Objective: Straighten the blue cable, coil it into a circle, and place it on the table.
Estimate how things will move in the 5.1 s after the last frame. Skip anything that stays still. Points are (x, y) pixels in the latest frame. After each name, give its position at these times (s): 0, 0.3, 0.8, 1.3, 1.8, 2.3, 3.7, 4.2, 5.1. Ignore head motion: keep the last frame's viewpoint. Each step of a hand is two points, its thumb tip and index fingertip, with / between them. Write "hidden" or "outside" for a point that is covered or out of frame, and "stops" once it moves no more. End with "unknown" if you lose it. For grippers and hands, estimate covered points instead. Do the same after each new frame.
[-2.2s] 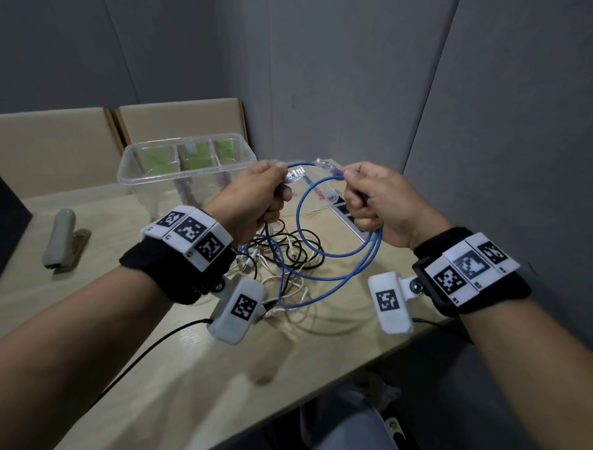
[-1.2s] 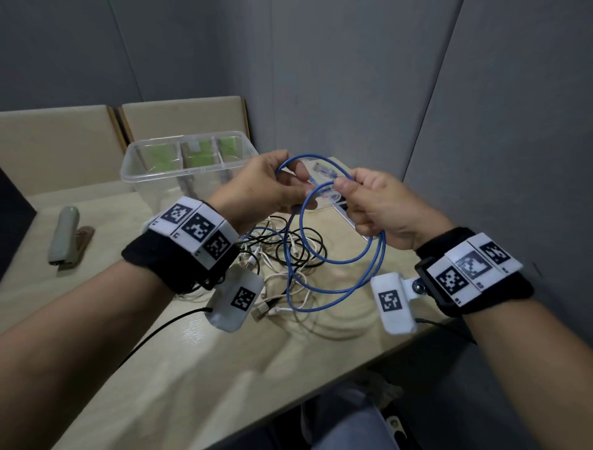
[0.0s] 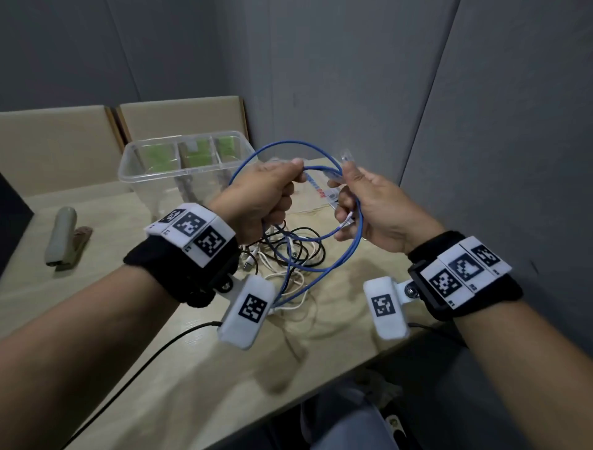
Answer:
blue ethernet cable: (310, 218) (306, 217) (299, 211) (298, 208) (290, 201) (311, 203) (320, 193) (328, 192) (297, 168)
left hand: (299, 157)/(303, 176) (293, 155)/(300, 176) (284, 157)/(296, 174) (262, 160)/(278, 169) (242, 146)/(258, 153) (250, 144)/(263, 156) (249, 136)/(263, 155) (236, 135)/(253, 151) (156, 103)/(173, 89)
right hand: (338, 161)/(325, 182) (328, 182)/(327, 181) (335, 189)/(327, 195) (346, 182)/(337, 173) (325, 211)/(337, 180) (349, 191)/(344, 193) (373, 162)/(368, 172) (373, 172)/(361, 166) (363, 225)/(354, 227)

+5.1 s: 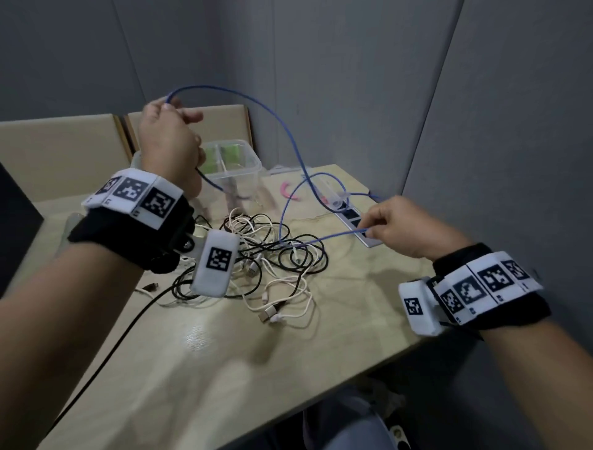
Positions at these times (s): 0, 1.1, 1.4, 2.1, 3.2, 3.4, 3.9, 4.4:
blue ethernet cable: (301, 176) (314, 215) (311, 215) (312, 235) (329, 220) (328, 222) (367, 221) (327, 208)
left hand: (166, 114)/(182, 101) (230, 118)/(241, 128) (238, 144)/(218, 132) (249, 141)/(258, 149) (328, 255)/(344, 259) (313, 231)/(327, 237) (279, 211)/(283, 211) (301, 180)/(304, 167)
right hand: (365, 232)/(356, 234) (372, 184)/(362, 187) (379, 167)/(366, 177) (346, 222)/(320, 203) (359, 190)/(345, 195) (350, 195)/(338, 213) (406, 144)/(412, 164) (349, 173)/(349, 176)

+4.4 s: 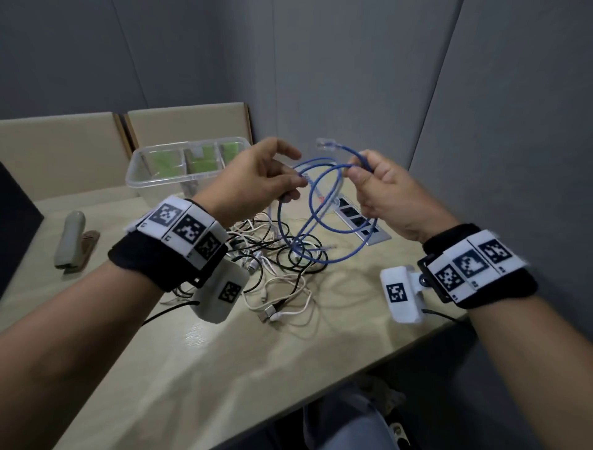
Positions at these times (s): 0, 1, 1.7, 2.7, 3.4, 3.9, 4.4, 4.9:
blue ethernet cable: (326, 206) (359, 182) (352, 213) (373, 205) (344, 207) (342, 220) (337, 219) (335, 228)
left hand: (300, 178)/(303, 164) (297, 244)/(287, 242) (302, 170)/(318, 165) (314, 224)/(324, 214) (321, 162)/(310, 173) (330, 173)/(337, 167) (287, 196)/(311, 186) (318, 183)/(314, 211)
right hand: (348, 170)/(348, 173) (404, 143)/(395, 158) (350, 181)/(370, 165) (402, 146)/(404, 162) (364, 159)/(371, 175) (348, 177)/(344, 183) (341, 187)/(334, 187) (354, 157)/(352, 176)

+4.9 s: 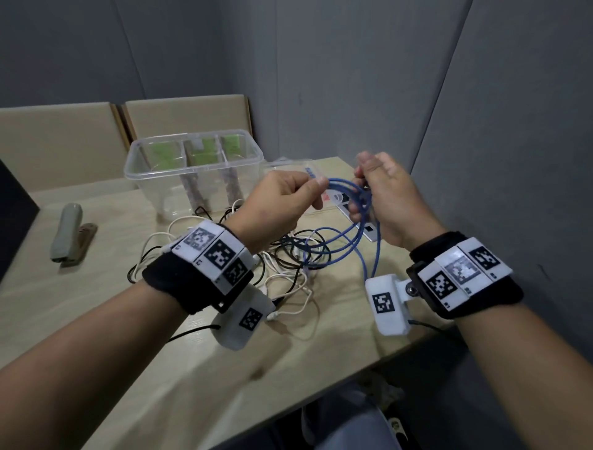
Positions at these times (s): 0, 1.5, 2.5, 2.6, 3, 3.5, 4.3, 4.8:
blue ethernet cable: (341, 225) (349, 162) (358, 209) (354, 210) (337, 204) (330, 194) (300, 216) (285, 225)
left hand: (324, 177)/(321, 206) (370, 266)/(374, 263) (308, 183)/(321, 175) (304, 184)/(320, 172) (310, 163)/(319, 157) (303, 156)/(318, 166) (280, 163)/(282, 187) (269, 165)/(269, 195)
right hand: (362, 151)/(359, 171) (389, 113)/(389, 138) (364, 171)/(374, 190) (357, 168)/(367, 187) (349, 159)/(345, 176) (350, 141)/(349, 153) (320, 143)/(315, 165) (297, 166)/(278, 173)

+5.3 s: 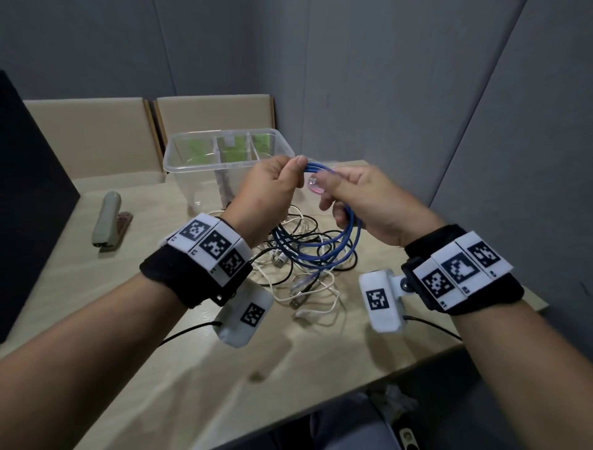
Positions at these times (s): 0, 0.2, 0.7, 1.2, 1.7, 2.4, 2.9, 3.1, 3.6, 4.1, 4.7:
blue ethernet cable: (318, 219) (323, 211) (339, 187) (370, 170) (387, 167) (343, 183) (356, 172) (357, 165) (360, 168) (358, 184) (350, 191)
left hand: (300, 155)/(299, 183) (296, 154)/(302, 180) (309, 177)/(320, 186) (319, 240)/(321, 247) (331, 198)/(333, 212) (327, 183)/(330, 162) (308, 160)/(314, 161) (305, 162)/(318, 161) (287, 165)/(291, 167) (319, 171)/(330, 169) (314, 183)/(317, 185)
right hand: (318, 170)/(307, 181) (332, 170)/(324, 165) (356, 154)/(351, 152) (402, 143)/(392, 138) (417, 143)/(400, 150) (364, 157)/(347, 152) (383, 149)/(374, 137) (387, 146)/(378, 133) (390, 151)/(381, 138) (382, 158)/(370, 146) (366, 170)/(354, 150)

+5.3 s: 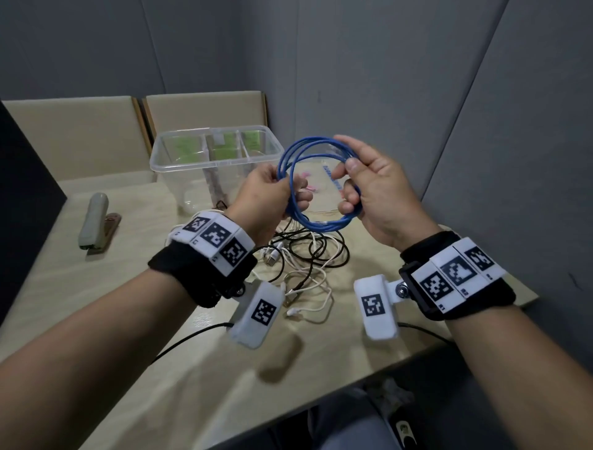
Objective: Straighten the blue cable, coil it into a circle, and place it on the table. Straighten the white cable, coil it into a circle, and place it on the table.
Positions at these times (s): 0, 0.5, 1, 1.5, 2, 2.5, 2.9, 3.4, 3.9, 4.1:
blue ethernet cable: (321, 184) (327, 183) (327, 189) (360, 226) (380, 243) (367, 257) stops
white USB cable: (304, 285) (304, 285) (304, 285) (304, 285) (311, 287) (298, 264) (242, 214) (224, 198) (240, 187) (242, 180)
tangle of black and white cables: (287, 249) (287, 249) (287, 249) (287, 249) (287, 249) (278, 261) (231, 240) (211, 246) (211, 234) (220, 233)
left hand: (298, 173)/(304, 177) (269, 143)/(287, 162) (299, 193)/(289, 180) (315, 239)/(302, 222) (293, 293)/(298, 284) (295, 225)/(296, 228) (234, 132)/(242, 134) (195, 95)/(204, 93) (226, 211)/(239, 195) (252, 223)/(238, 193)
right hand: (347, 163)/(333, 139) (360, 168)/(351, 144) (357, 182)/(359, 167) (382, 223)/(385, 224) (395, 247)/(400, 246) (338, 241)/(333, 227) (276, 247)/(274, 225) (249, 215)/(245, 210) (258, 157)/(250, 164) (266, 153)/(257, 158)

